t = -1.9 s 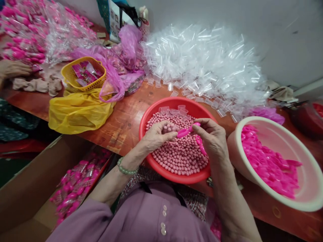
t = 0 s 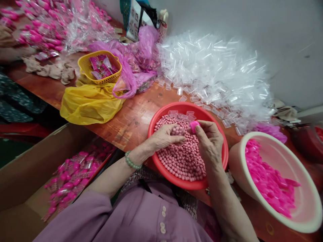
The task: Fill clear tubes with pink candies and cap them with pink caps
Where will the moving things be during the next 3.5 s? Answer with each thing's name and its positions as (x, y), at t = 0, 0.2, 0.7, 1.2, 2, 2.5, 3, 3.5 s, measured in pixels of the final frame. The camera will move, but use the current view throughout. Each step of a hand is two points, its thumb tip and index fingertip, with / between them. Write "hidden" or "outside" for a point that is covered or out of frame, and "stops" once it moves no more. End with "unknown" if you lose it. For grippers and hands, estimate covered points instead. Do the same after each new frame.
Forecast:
pink plastic cap: (194, 126) (183, 127) (183, 128) (187, 128) (188, 127) stops
left hand: (191, 140)/(182, 135) (190, 142)/(186, 136) (186, 150)/(184, 140) (185, 149)/(185, 139) (183, 127)/(186, 136) (187, 140)/(187, 138) stops
right hand: (193, 126)/(193, 123) (187, 126)/(184, 122) (185, 127)/(181, 123) (190, 127)/(186, 123) (189, 126)/(186, 121) (188, 124)/(185, 120) (187, 128)/(183, 126) (186, 125)/(185, 120)

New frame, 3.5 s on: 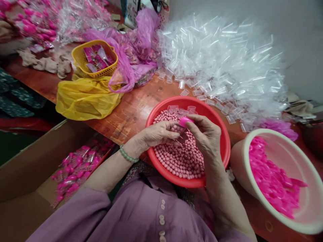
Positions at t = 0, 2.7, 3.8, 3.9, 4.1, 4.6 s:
clear tube of pink candies: hidden (178, 114) (169, 122) (169, 123) (168, 125) (168, 129)
left hand: (183, 137)/(186, 130) (89, 147)/(90, 150) (166, 121)/(170, 118) (166, 121)/(170, 117) (166, 120)/(170, 117) (165, 118)/(171, 116)
right hand: (185, 122)/(185, 117) (182, 119)/(176, 117) (172, 129)/(166, 126) (172, 127)/(164, 123) (172, 132)/(162, 128) (167, 139)/(164, 131)

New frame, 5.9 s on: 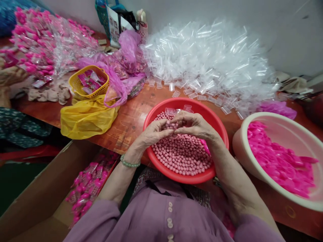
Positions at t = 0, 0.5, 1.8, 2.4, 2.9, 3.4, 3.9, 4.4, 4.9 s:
clear tube of pink candies: (172, 125) (170, 125) (170, 126) (170, 124) (172, 124) (170, 124) (175, 132) (177, 134) (170, 133)
pink plastic cap: hidden hidden hidden hidden hidden (203, 141) (203, 141) (206, 130) (187, 134)
left hand: (178, 132)/(177, 126) (176, 134)/(175, 125) (172, 138)/(179, 125) (175, 133)/(176, 126) (177, 134)/(176, 128) (175, 126)/(175, 124) (184, 136)/(183, 131) (185, 144)/(185, 135) (185, 137)/(174, 133)
right hand: (174, 133)/(171, 125) (175, 127)/(179, 123) (172, 132)/(169, 120) (169, 130)/(173, 123) (169, 133)/(176, 125) (174, 129)/(179, 122) (200, 134)/(203, 132) (202, 131)/(202, 127) (196, 137)/(200, 132)

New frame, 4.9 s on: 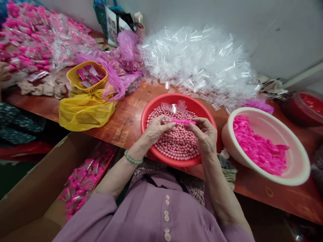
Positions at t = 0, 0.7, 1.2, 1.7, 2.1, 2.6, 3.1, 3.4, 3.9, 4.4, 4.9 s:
clear tube of pink candies: (166, 122) (167, 123) (175, 127) (171, 123) (169, 123) (170, 126) (168, 126) (169, 126) (165, 128) (165, 130) (164, 126)
pink plastic cap: (181, 122) (178, 128) (189, 116) (177, 113) (172, 115) (174, 118) (172, 118) (171, 117) (167, 119) (165, 121) (164, 117)
left hand: (179, 123)/(170, 122) (180, 130)/(173, 126) (176, 127)/(180, 122) (179, 126)/(177, 125) (179, 125)/(175, 127) (178, 126)/(173, 130) (177, 123)/(171, 129) (176, 123)/(172, 129) (166, 110)/(175, 122) (165, 117)/(170, 121) (161, 108)/(175, 117)
right hand: (189, 124)/(193, 120) (175, 131)/(174, 127) (188, 116)/(191, 114) (176, 113)/(176, 109) (172, 116)/(173, 113) (175, 121)/(174, 117) (166, 132)/(169, 117) (165, 130)/(168, 112) (162, 132)/(164, 114) (161, 134)/(162, 117) (161, 132)/(164, 109)

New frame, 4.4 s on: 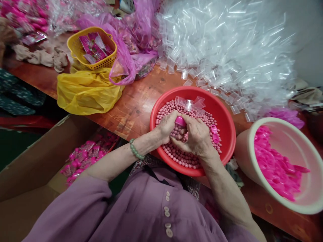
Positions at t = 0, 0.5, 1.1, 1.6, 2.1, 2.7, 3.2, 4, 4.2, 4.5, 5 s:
clear tube of pink candies: (178, 132) (178, 127) (105, 140) hidden hidden hidden hidden hidden hidden hidden hidden
pink plastic cap: (180, 122) (180, 116) (107, 132) hidden hidden hidden hidden hidden hidden hidden hidden
clear tube of pink candies: hidden hidden hidden (191, 104) (186, 106) (196, 125) (182, 119) (184, 119) stops
left hand: (180, 116)/(186, 123) (178, 105)/(193, 119) (107, 127)/(115, 120) (91, 154)/(87, 156) (122, 127)/(125, 130) (182, 127)/(180, 121) (173, 126)/(179, 124) (191, 126)/(189, 123) (191, 126)/(188, 126) (192, 128)/(191, 125) (193, 127)/(187, 125)
right hand: (172, 135)/(177, 116) (173, 134)/(181, 107) (196, 119)/(195, 112) (189, 105)/(193, 103) (186, 109)/(188, 108) (196, 129)/(191, 120) (184, 138)/(175, 136) (186, 126)/(181, 124) (189, 127)/(187, 123) (196, 122)/(196, 121) (217, 132)/(217, 134)

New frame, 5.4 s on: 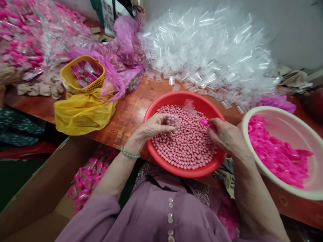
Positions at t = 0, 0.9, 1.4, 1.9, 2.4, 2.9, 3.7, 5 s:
pink plastic cap: (204, 122) (178, 125) (188, 115) (179, 106) (177, 108) (177, 109) (174, 110) (177, 110)
left hand: (178, 131)/(179, 122) (181, 127)/(178, 123) (164, 101)/(180, 119) (177, 124)/(178, 120) stops
right hand: (208, 128)/(206, 124) (175, 124)/(178, 123) (187, 111)/(188, 109) (177, 108)/(179, 102) (176, 110)/(178, 104) (176, 111)/(178, 105) (173, 110)/(174, 106) (177, 112)/(177, 108)

